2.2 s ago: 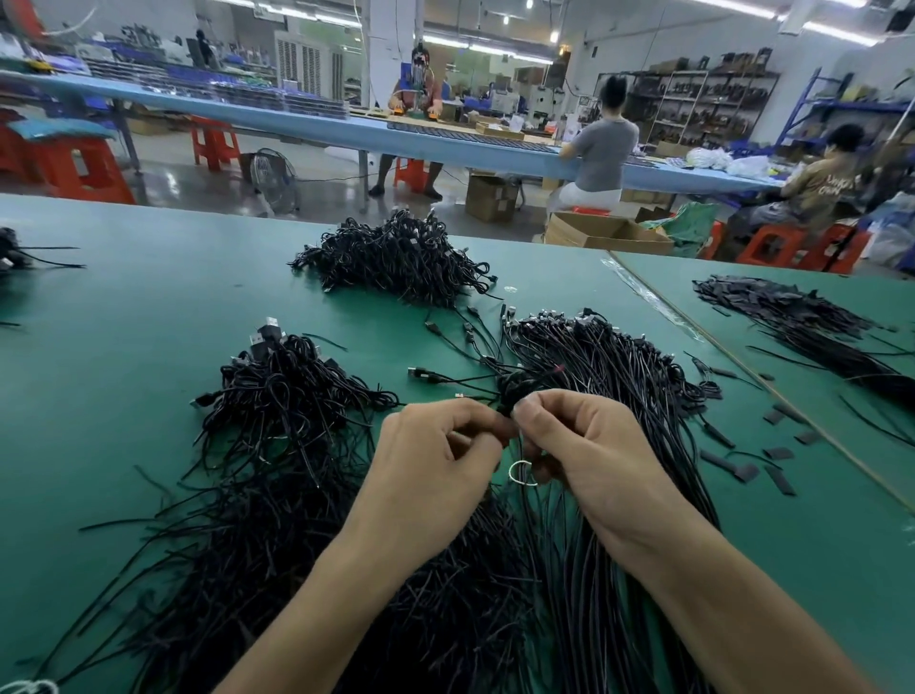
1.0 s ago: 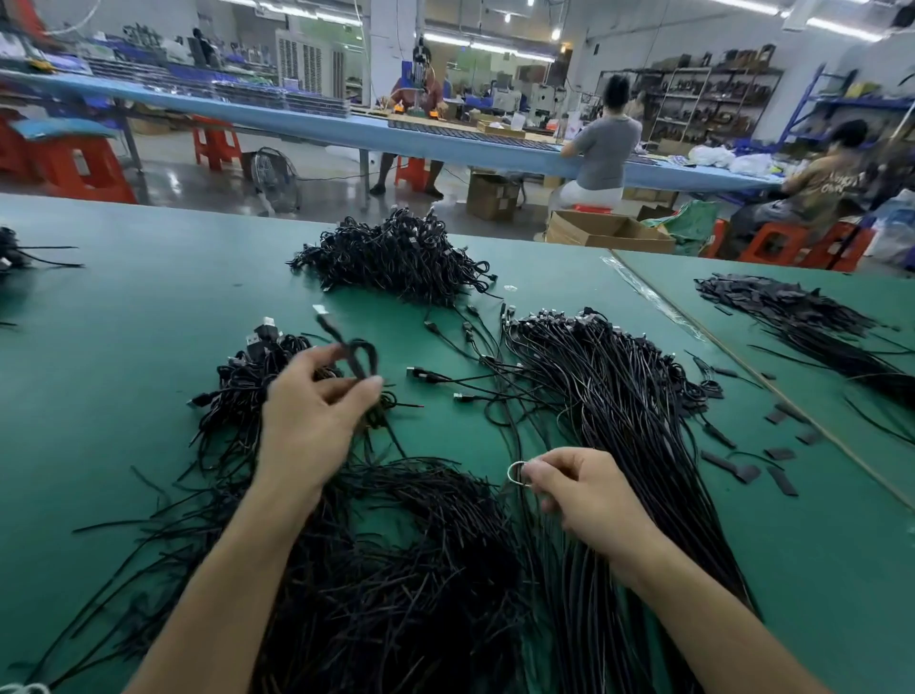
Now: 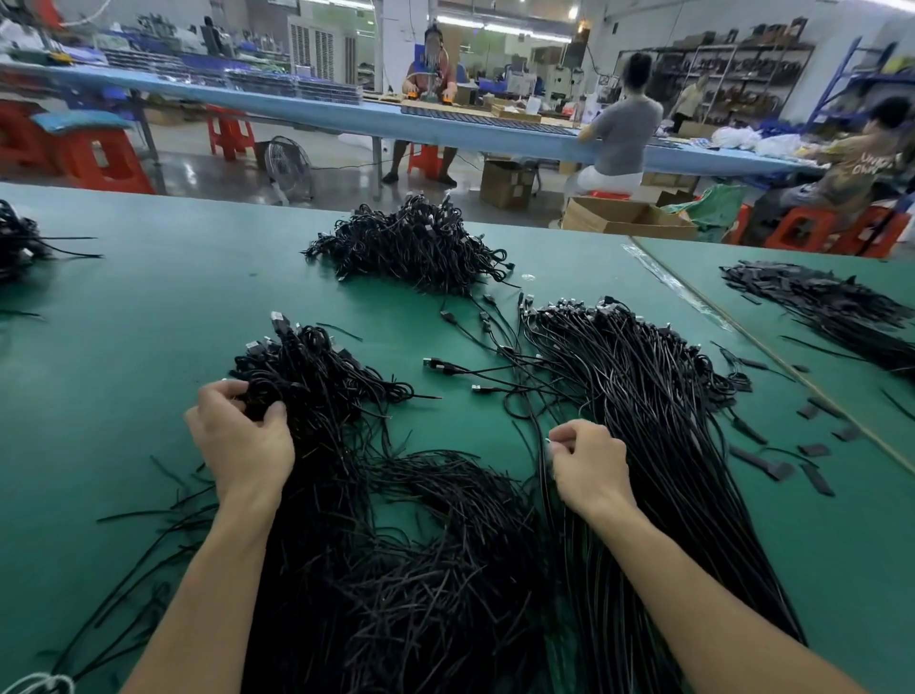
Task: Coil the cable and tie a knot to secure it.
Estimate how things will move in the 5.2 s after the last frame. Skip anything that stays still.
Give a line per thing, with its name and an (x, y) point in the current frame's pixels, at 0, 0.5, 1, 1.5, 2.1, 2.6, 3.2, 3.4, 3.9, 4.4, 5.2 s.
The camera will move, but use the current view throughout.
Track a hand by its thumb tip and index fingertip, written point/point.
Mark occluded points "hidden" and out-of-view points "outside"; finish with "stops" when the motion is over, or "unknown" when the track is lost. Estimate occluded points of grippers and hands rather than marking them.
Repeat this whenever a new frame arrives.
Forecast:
black USB cable: (545, 465) (545, 455) (564, 472) (476, 452) (505, 368) (545, 382) (457, 464) (502, 434) (487, 454) (493, 467) (501, 487)
white rubber band: (552, 449) (477, 429) stops
left hand: (276, 401)/(248, 381) (338, 393)/(334, 387) (383, 398)/(379, 392) (480, 452)/(500, 435) (452, 376)/(425, 422) (534, 426)/(479, 491) (464, 360)/(523, 386) (521, 408)/(524, 479) (490, 369)/(559, 395) (517, 393)/(542, 480) (525, 408)/(533, 506)
right hand: (555, 439)/(551, 431) (538, 465)/(551, 460) (565, 475)/(580, 446) (496, 449)/(456, 459) (566, 455)/(537, 382) (563, 362)/(556, 374) (475, 486)/(504, 522) (508, 427)/(522, 456) (496, 424)/(494, 488) (522, 404)/(525, 406) (515, 459)/(519, 469)

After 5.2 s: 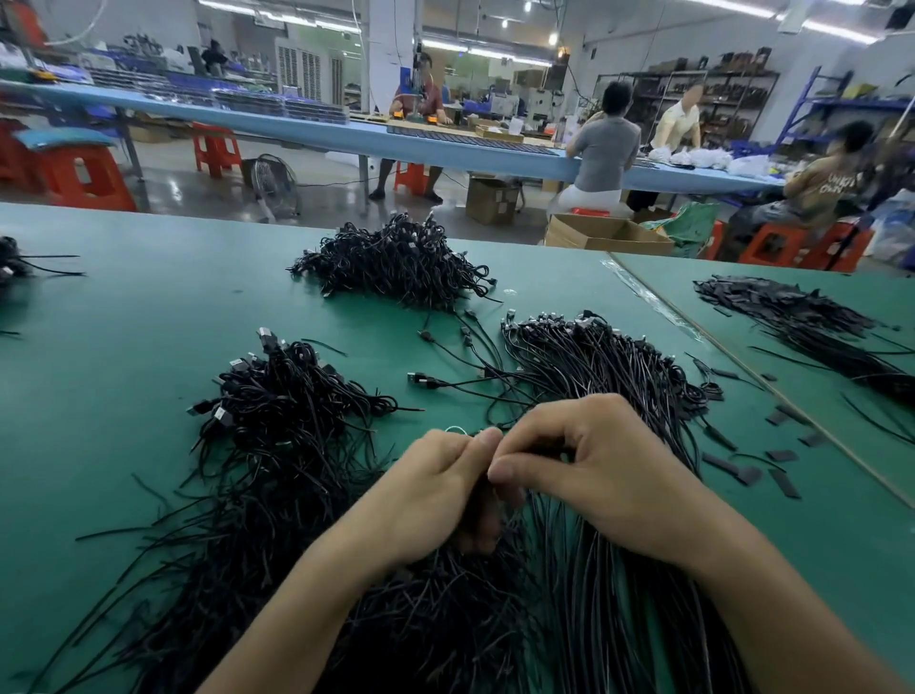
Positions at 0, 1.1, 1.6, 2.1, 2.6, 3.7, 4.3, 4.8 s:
black USB cable: (475, 494) (453, 448) (400, 408) (410, 419) (420, 421) (438, 421) (439, 503) (472, 465)
black twist tie: hidden hidden hidden hidden (487, 428) (443, 408) hidden hidden
left hand: (497, 418)/(505, 511) (446, 397)/(485, 466) (396, 360)/(417, 432) (417, 367)/(414, 434) (438, 375)/(425, 413) (412, 358)/(482, 400) (463, 450)/(473, 475) (501, 503)/(492, 472)
right hand: (488, 466)/(491, 475) (471, 425)/(486, 422) (448, 545)/(464, 549) (474, 523)/(482, 537) (505, 460)/(506, 457) (457, 443)/(453, 436) unknown

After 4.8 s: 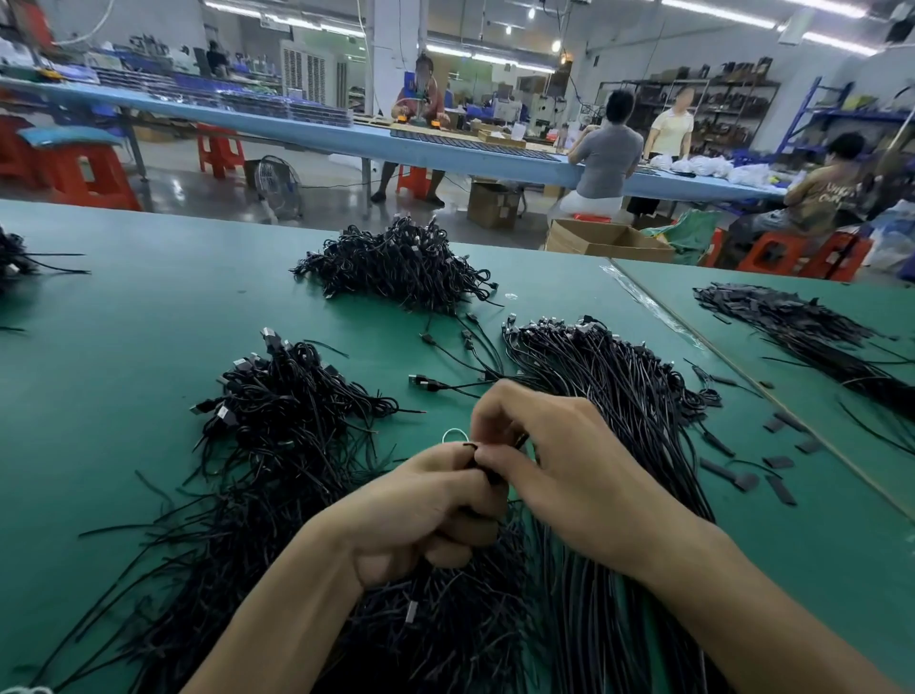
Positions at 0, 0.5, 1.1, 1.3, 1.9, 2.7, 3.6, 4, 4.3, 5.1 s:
black USB cable: (473, 465) (479, 476) (451, 526) (451, 520) (465, 427) (461, 433) (482, 430) (504, 375) (485, 439) (483, 417)
left hand: (502, 503)/(493, 472) (515, 509)/(510, 493) (490, 518)/(495, 487) (498, 504)/(504, 473) (474, 379)/(482, 430) (462, 381)/(477, 427) (496, 420)/(512, 393) (511, 408)/(498, 377) (472, 423)/(504, 369) (514, 443)/(491, 422)
right hand: (476, 447)/(480, 447) (479, 454)/(455, 446) (484, 466)/(466, 463) (496, 462)/(480, 465) (488, 412)/(477, 414) (482, 412)/(485, 423) (481, 416)/(468, 425) (504, 395)/(503, 399) (495, 426)/(494, 439) (493, 421)/(494, 439)

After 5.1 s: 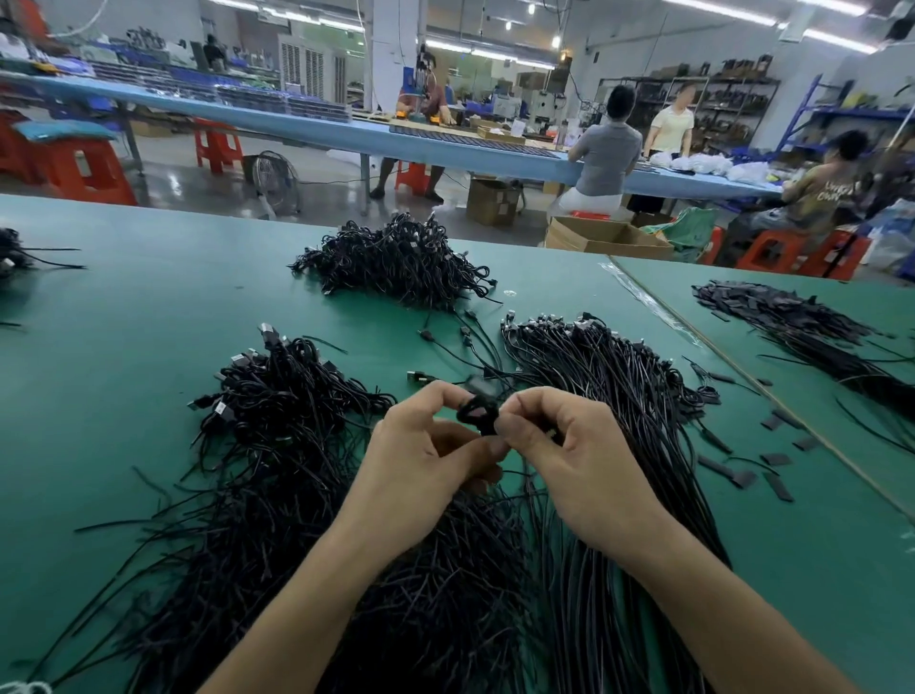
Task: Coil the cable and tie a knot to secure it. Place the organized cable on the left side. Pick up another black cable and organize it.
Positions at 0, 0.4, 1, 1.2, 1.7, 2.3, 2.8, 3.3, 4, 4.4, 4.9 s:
black USB cable: (480, 415) (479, 443) (472, 421) (471, 447) (465, 426) (295, 384) (280, 378) (279, 377) hidden hidden hidden
black USB cable: hidden hidden hidden hidden hidden hidden (527, 461) (547, 462) (461, 461) (481, 360) (470, 425)
left hand: (511, 441)/(489, 419) (465, 383)/(466, 392) (496, 440)/(480, 418) (452, 404)/(470, 401) (479, 446)/(485, 410) (321, 419)/(324, 401) (329, 416)/(298, 368) (376, 412)/(374, 390) (457, 458)/(475, 396) (394, 366)/(378, 411) (465, 435)/(437, 473)
right hand: (491, 418)/(491, 437) (483, 437)/(480, 450) (486, 420)/(485, 437) (481, 428)/(477, 443) (478, 429)/(475, 444) (521, 476)/(532, 485) (521, 454)/(537, 472) (560, 456)/(562, 463) (441, 436)/(451, 462) (593, 358)/(596, 400) (490, 412)/(471, 405)

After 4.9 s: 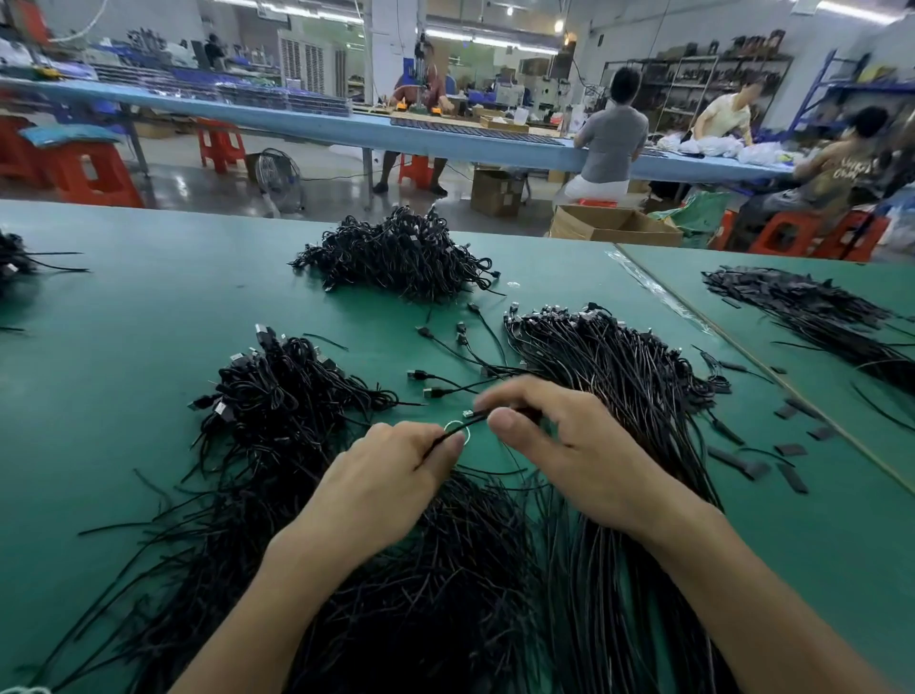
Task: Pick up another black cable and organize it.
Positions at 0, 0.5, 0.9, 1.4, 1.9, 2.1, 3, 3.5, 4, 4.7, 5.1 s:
black USB cable: (469, 421) (443, 447) (437, 444) (405, 439) (442, 446) (402, 448) (448, 465) (453, 480) (387, 395) (407, 398) (428, 414)
black twist tie: hidden hidden hidden hidden hidden hidden hidden hidden hidden (503, 474) (401, 409)
left hand: (465, 431)/(437, 470) (473, 384)/(479, 471) (434, 373)/(472, 397) (400, 343)/(455, 394) (459, 384)/(471, 485) (427, 358)/(431, 433) (477, 402)/(437, 496) (461, 393)/(518, 434) (372, 356)/(390, 430) (401, 355)/(425, 434) (422, 373)/(450, 396)
right hand: (488, 408)/(470, 400) (459, 411)/(473, 468) (462, 459)/(461, 494) (448, 421)/(451, 458) (455, 399)/(465, 408) (456, 389)/(458, 438) (474, 453)/(484, 447) (443, 420)/(462, 421) (503, 519)/(510, 521) (536, 472)/(519, 468) (450, 415)/(427, 409)

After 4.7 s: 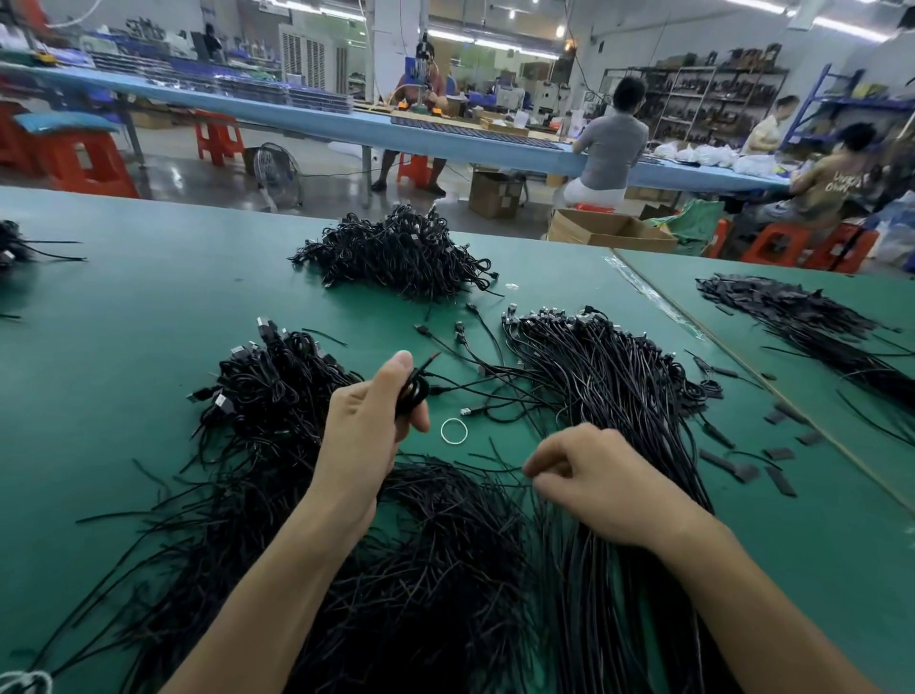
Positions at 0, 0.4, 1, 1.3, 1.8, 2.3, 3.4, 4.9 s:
black USB cable: (410, 393) (431, 409) (411, 388) (419, 390) (430, 430) (452, 460) (462, 418) (480, 382)
black twist tie: (500, 471) (406, 403) (439, 395) (445, 390) hidden hidden hidden hidden
left hand: (405, 352)/(428, 429) (427, 369)/(453, 392) (375, 335)/(455, 370) (385, 335)/(461, 383) (434, 378)/(443, 450) (526, 500)/(509, 495) (479, 402)/(503, 405) (466, 382)/(478, 370)
right hand: (533, 470)/(516, 465) (452, 411)/(431, 404) (445, 405)/(448, 417) (452, 394)/(454, 412) (450, 455)/(434, 446) (444, 448)/(440, 439) (488, 401)/(493, 408) (473, 394)/(464, 405)

